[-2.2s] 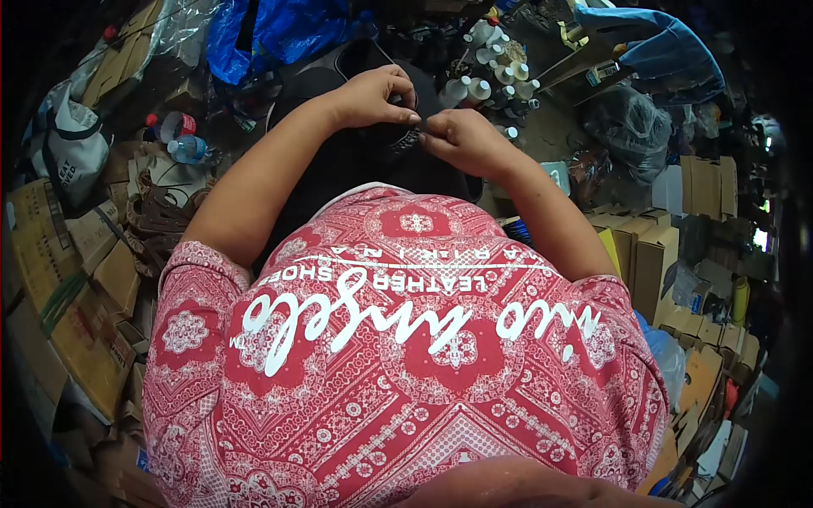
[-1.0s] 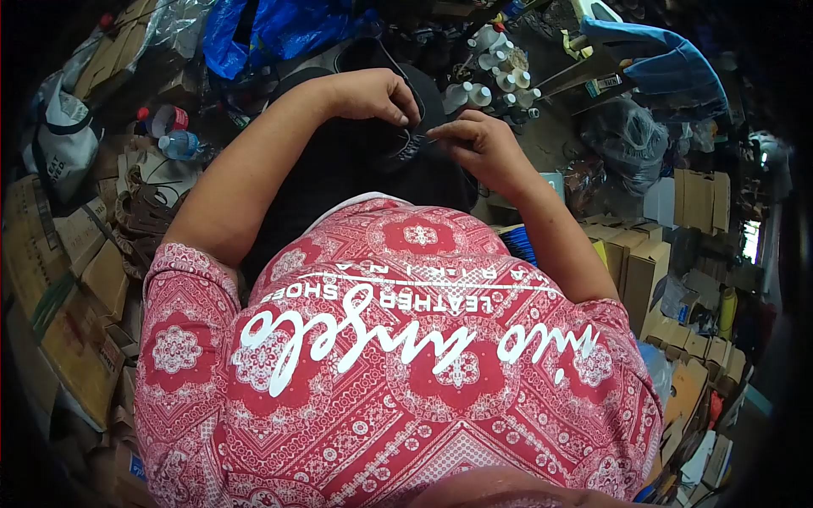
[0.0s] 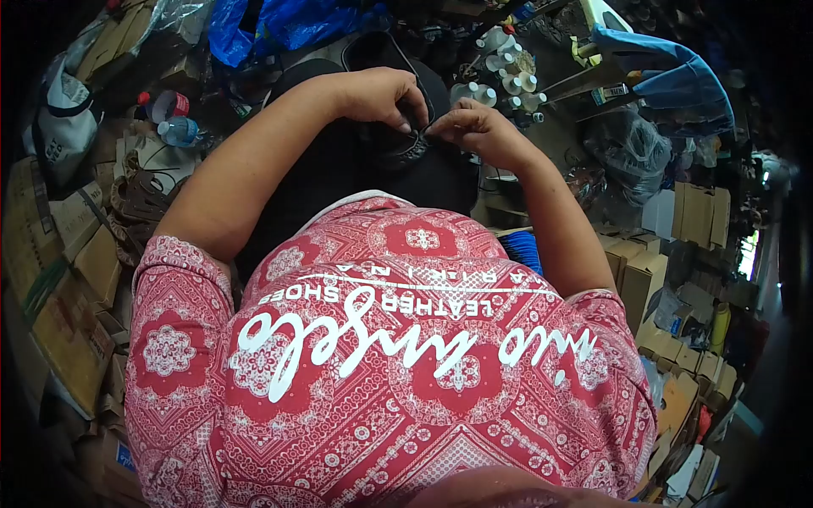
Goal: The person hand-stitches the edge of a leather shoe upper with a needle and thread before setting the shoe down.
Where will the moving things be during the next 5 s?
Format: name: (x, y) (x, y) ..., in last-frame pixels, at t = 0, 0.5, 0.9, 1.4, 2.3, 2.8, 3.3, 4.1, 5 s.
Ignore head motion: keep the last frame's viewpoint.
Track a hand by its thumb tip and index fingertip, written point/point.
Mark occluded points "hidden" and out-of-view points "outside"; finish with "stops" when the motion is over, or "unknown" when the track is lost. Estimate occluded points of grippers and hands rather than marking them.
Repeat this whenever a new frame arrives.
black leather shoe upper: (390, 133) (399, 131) (398, 106) (398, 102) stops
steel needle with dark thread: hidden hidden (396, 147) (409, 137) stops
left hand: (402, 130)/(420, 125) (399, 108)/(416, 90) (372, 150)/(384, 142) (383, 132)/(395, 125) (382, 135)/(396, 132) (383, 136)/(401, 133) (381, 135)/(400, 133) (380, 144)/(398, 138) (393, 141)/(395, 131)
right hand: (446, 139)/(432, 132) (435, 140)/(428, 131) (443, 160)/(429, 144) (451, 142)/(429, 134) (452, 142)/(429, 135) (451, 145)/(429, 136) (452, 145)/(430, 137) (446, 156)/(429, 140) (442, 152)/(428, 135)

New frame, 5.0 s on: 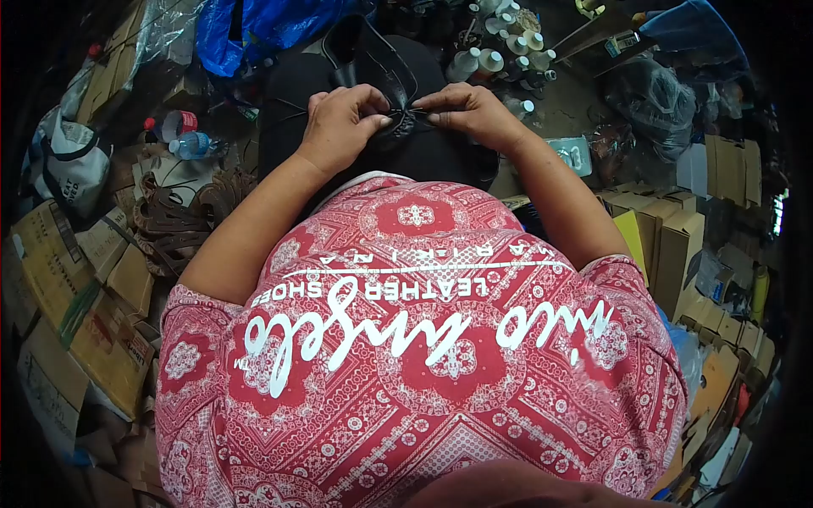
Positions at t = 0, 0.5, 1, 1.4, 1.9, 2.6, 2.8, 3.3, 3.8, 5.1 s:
black leather shoe upper: (379, 76) (377, 65) (374, 73) (380, 71) (371, 70) (353, 90) (353, 90) (353, 90) (373, 121) (372, 119)
steel needle with dark thread: hidden hidden (383, 116) hidden hidden (241, 105) (278, 98) (352, 91) (402, 91) (397, 92)
steel needle with dark thread: (395, 113) (409, 111) (423, 109) hidden hidden hidden hidden hidden (415, 109) hidden
left hand: (379, 119)/(380, 109) (388, 118)/(393, 110) (363, 118)/(369, 109) (391, 117)/(393, 113) (383, 116)/(390, 114) (214, 95)/(226, 99) (226, 99)/(249, 101) (268, 106)/(272, 85) (392, 112)/(393, 93) (385, 111)/(394, 96)
right hand: (433, 121)/(415, 107) (423, 115)/(422, 109) (434, 114)/(437, 108) (469, 87)/(477, 85) (431, 115)/(428, 106) (517, 30)/(504, 29) (516, 53)/(496, 63) (514, 124)/(504, 113) (434, 106)/(424, 101) (417, 120)/(410, 111)

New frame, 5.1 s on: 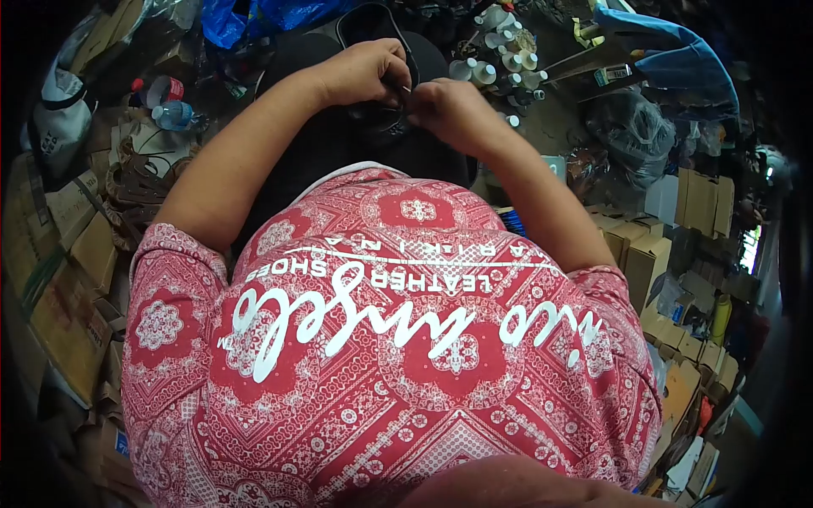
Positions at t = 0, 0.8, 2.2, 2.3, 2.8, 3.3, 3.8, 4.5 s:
black leather shoe upper: (377, 109) (372, 78) (385, 100) (383, 100) (381, 99) (381, 104) (383, 87) (381, 75)
steel needle with dark thread: (404, 88) hidden hidden hidden hidden hidden hidden (374, 104)
steel needle with dark thread: hidden hidden (421, 101) (416, 103) (416, 107) (409, 105) stops
left hand: (389, 104)/(401, 91) (269, 26)/(257, 60) (401, 86)/(403, 78) (397, 85)/(404, 80) (394, 88)/(406, 87) (386, 102)/(407, 87) (375, 80)/(402, 64) (346, 108)/(352, 100)
right hand: (420, 117)/(414, 108) (484, 161)/(493, 162) (448, 116)/(441, 105) (446, 118)/(430, 103) (444, 122)/(430, 108) (432, 110)/(418, 102) (425, 108)/(418, 99) (435, 125)/(416, 109)

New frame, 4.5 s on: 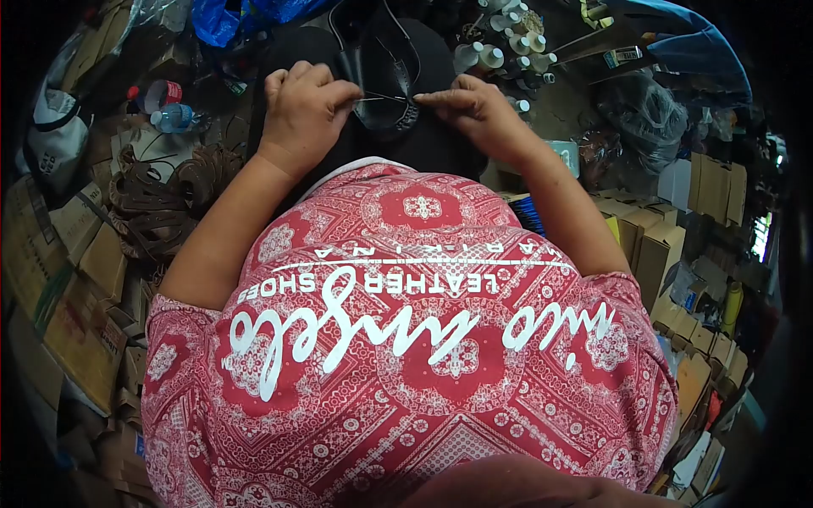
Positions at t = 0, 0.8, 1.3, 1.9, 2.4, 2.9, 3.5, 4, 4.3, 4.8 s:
steel needle with dark thread: (376, 98) (387, 91) (392, 99) (397, 99) (396, 98) (438, 88) hidden hidden hidden hidden
steel needle with dark thread: (409, 98) (411, 99) (413, 98) hidden hidden (390, 95) (325, 100) (269, 109) hidden hidden
left hand: (347, 103)/(353, 95) (350, 99)/(361, 93) (353, 105)/(371, 100) (370, 107)/(384, 100) (392, 105)/(388, 94) (373, 97)/(375, 90) (384, 101)/(384, 95) (252, 112)/(254, 108) (408, 101)/(418, 119) (205, 112)/(204, 94)
right hand: (443, 117)/(422, 101) (443, 105)/(422, 99) (443, 99)/(421, 95) (441, 106)/(420, 95) (420, 102)/(413, 93) (438, 101)/(443, 96) (458, 72)/(458, 60) (492, 93)/(489, 88) (458, 26)/(432, 32) (537, 123)/(530, 108)

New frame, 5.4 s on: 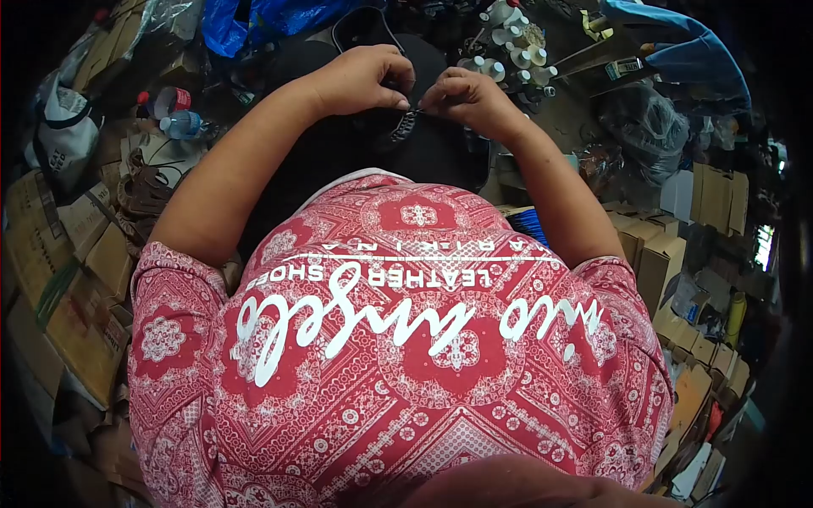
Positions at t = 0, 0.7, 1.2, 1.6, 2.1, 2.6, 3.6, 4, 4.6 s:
black leather shoe upper: (384, 116) (384, 117) (386, 82) (366, 86) (366, 86) (366, 86) (261, 52) (109, 198) (156, 240)
left hand: (400, 103)/(403, 87) (384, 114)/(402, 104) (382, 98)/(393, 70) (294, 99)/(282, 104) (304, 46)/(323, 75) (271, 51)/(264, 95) (213, 43)/(210, 34) (42, 223)/(50, 192) (175, 309)/(157, 275)
right hand: (435, 112)/(425, 105) (425, 112)/(412, 112) (411, 119)/(411, 107) (612, 88)/(582, 65) (590, 98)/(550, 72) (487, 135)/(508, 143) (480, 179)/(479, 176) (478, 151)/(474, 145) (505, 194)/(508, 177)

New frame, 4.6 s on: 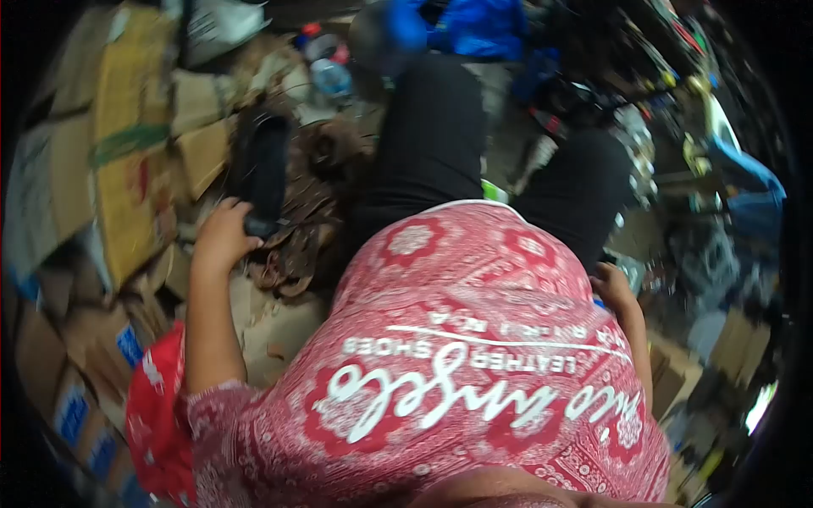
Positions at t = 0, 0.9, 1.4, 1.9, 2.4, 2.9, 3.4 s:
black leather shoe upper: (263, 168) (256, 153) stops
left hand: (249, 243)/(248, 201) (495, 219)/(507, 212) (508, 225)/(519, 208) (540, 226)/(528, 222) (493, 203)/(476, 196) (371, 191)/(363, 197) (407, 129)/(415, 121)
right hand: (588, 280)/(594, 267) (561, 319)/(560, 303) (560, 342)/(561, 327) (560, 335)/(561, 328) (562, 347)/(564, 347) (591, 250)/(596, 253) (432, 149)/(442, 145)

